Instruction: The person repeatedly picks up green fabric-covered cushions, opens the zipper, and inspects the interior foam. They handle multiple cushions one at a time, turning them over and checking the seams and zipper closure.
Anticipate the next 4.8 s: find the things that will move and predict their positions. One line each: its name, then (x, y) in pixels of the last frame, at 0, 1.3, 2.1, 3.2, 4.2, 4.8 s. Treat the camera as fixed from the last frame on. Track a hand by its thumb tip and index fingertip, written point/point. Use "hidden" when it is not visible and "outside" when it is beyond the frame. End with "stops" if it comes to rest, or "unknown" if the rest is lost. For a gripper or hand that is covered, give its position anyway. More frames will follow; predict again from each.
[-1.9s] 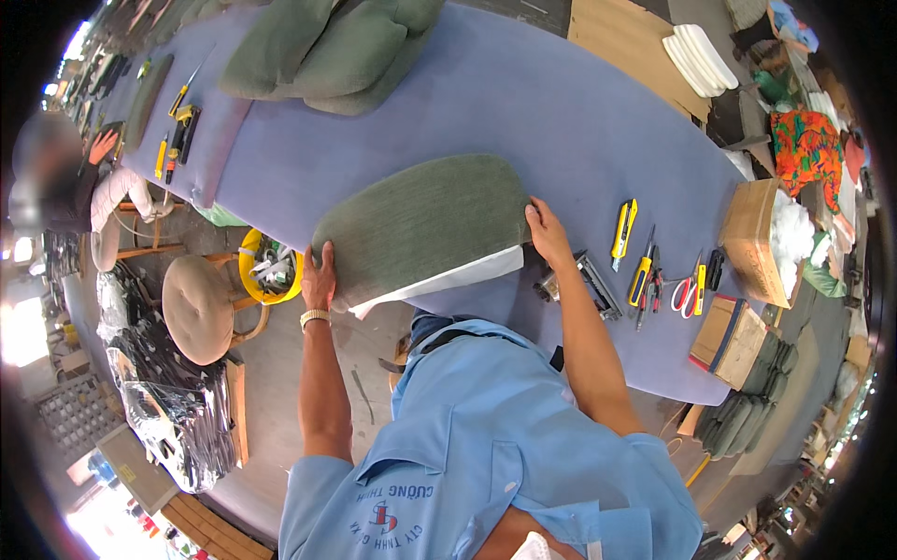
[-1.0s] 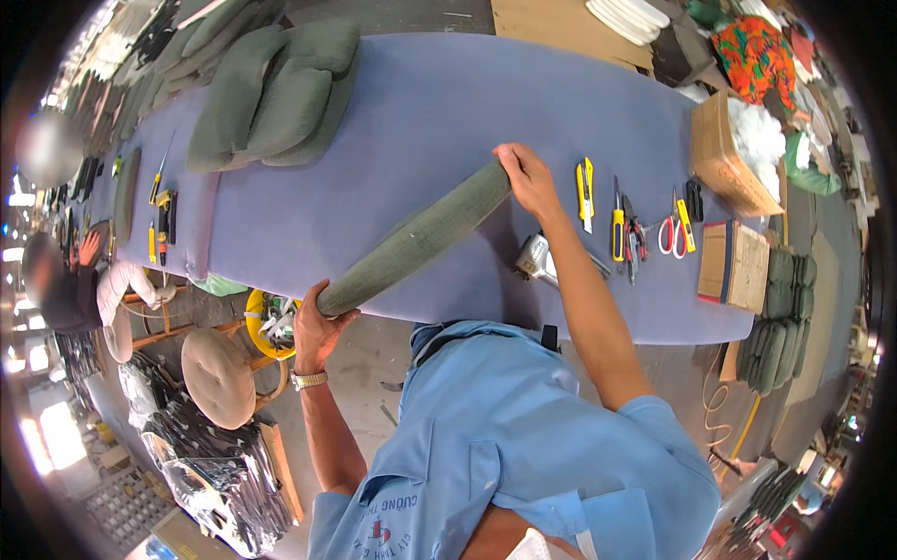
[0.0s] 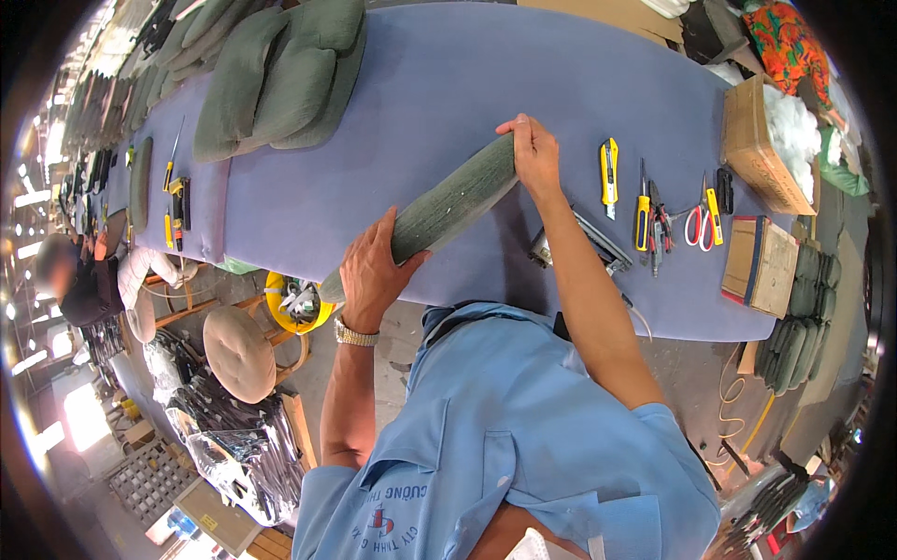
green fabric-covered cushion with white lining: (435, 217) (428, 223) (431, 226) (436, 217) (414, 246) (426, 244)
left hand: (422, 254)/(393, 214) (432, 250)/(399, 210) (400, 225)/(393, 229) (385, 227)/(383, 215) (325, 284)/(352, 272) (329, 279)/(358, 279)
right hand: (520, 116)/(503, 132) (457, 211)/(456, 204) (460, 176)/(462, 179) (595, 343)/(598, 341) (495, 164)/(490, 161) (510, 158)/(504, 159)

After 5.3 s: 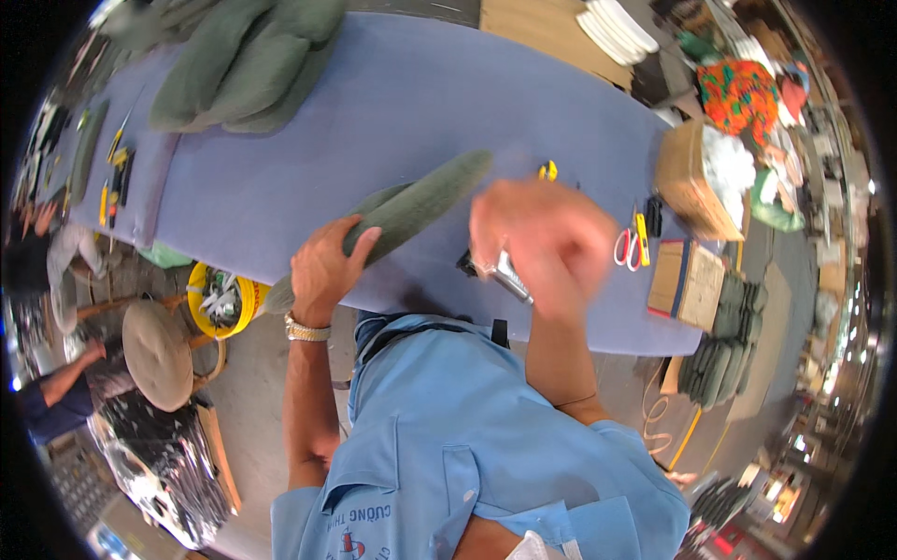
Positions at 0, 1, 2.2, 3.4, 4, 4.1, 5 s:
green fabric-covered cushion with white lining: (392, 220) (393, 216) (395, 214) (391, 218) (384, 217) (388, 217) (354, 194)
left hand: (374, 232)/(355, 220) (359, 223)/(340, 213) (355, 220)/(340, 211) (362, 221)/(344, 213) (353, 219)/(339, 213) (359, 215)/(344, 209) (287, 200)/(277, 189)
right hand: (514, 244)/(500, 240) outside outside outside outside outside (372, 281)/(375, 281)

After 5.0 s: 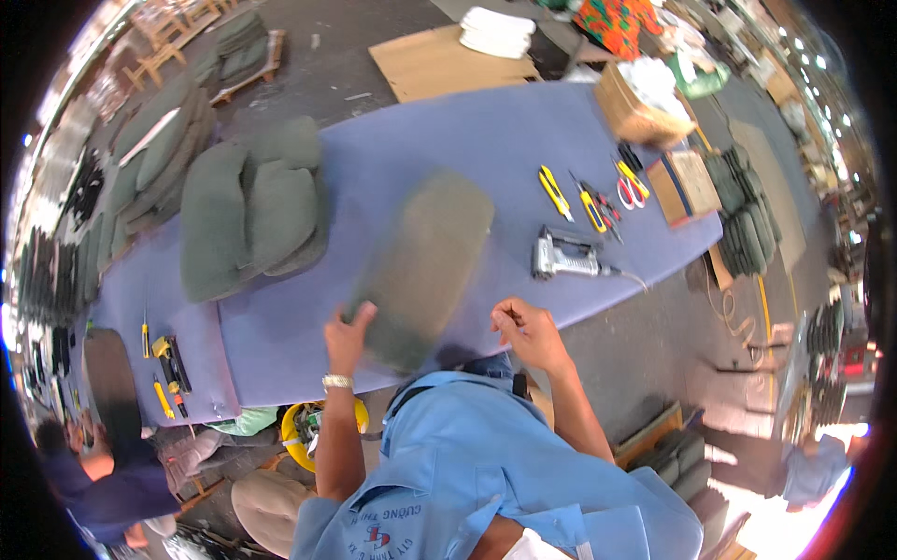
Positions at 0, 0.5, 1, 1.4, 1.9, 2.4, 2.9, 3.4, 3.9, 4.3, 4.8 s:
green fabric-covered cushion with white lining: (421, 273) (417, 271) (412, 267) (412, 264) (432, 252) (432, 259) (471, 235) (455, 272) (434, 293) (437, 288) (444, 294)
left hand: (371, 304)/(348, 305) (347, 306)/(354, 315) (341, 302)/(355, 316) (338, 300)/(354, 314) (399, 303)/(418, 316) (437, 299)/(442, 290) (426, 199)/(407, 185) (358, 177)/(389, 200) (290, 310)/(334, 305) (345, 310)/(341, 298) (355, 345)/(345, 313)
right hand: (494, 316)/(493, 317) (473, 321)/(471, 322) (448, 308)/(444, 318) (443, 292)/(443, 314) (443, 254)/(443, 269) (449, 271)/(455, 281) (508, 310)/(520, 267) (525, 350)/(541, 314) (561, 233)/(563, 256) (547, 223)/(544, 237) (563, 231)/(550, 250)

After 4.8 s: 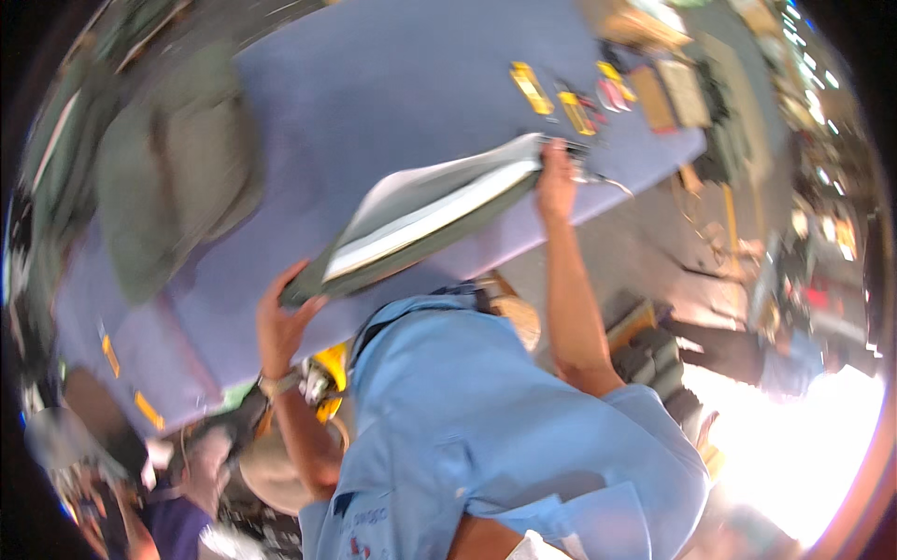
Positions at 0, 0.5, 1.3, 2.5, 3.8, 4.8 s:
green fabric-covered cushion with white lining: (421, 221) (431, 230) (435, 239) (439, 263) (434, 260) (441, 266)
left hand: (325, 301)/(305, 265) (323, 312)/(304, 273) (323, 324)/(311, 282) (345, 357)/(333, 304) (346, 344)/(314, 305) (414, 364)/(351, 364)
right hand: (554, 139)/(536, 159) (556, 153)/(529, 165) (560, 163)/(543, 174) (574, 198)/(556, 202) (544, 192)/(525, 197) (513, 139)/(491, 160)

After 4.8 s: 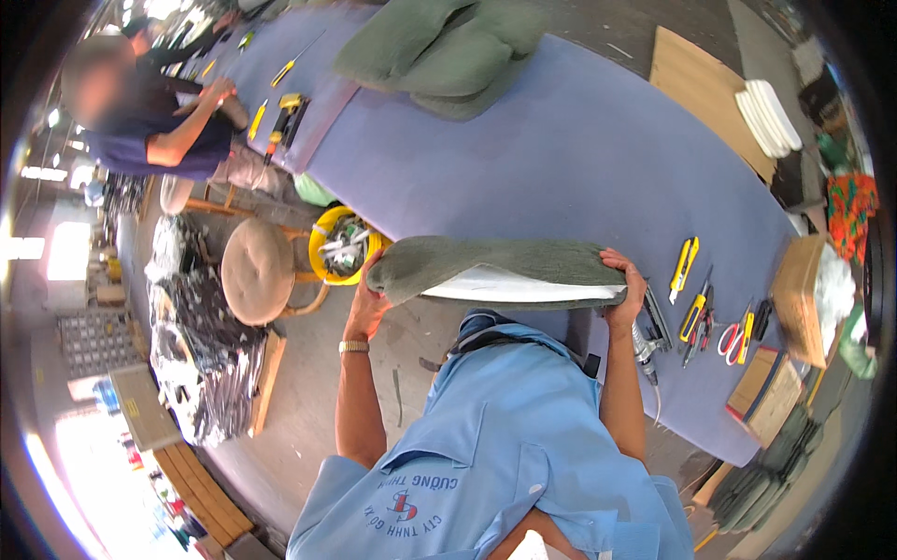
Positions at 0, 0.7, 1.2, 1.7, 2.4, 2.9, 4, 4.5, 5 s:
green fabric-covered cushion with white lining: (498, 272) (516, 285) (532, 268) stops
left hand: (406, 295)/(382, 249) (415, 278)/(405, 259) (448, 279)/(431, 261) (444, 284)/(417, 267) (444, 282)/(425, 273) stops
right hand: (633, 266)/(605, 262) (626, 272)/(632, 250) (630, 250)/(638, 235) (628, 249)/(635, 241) stops

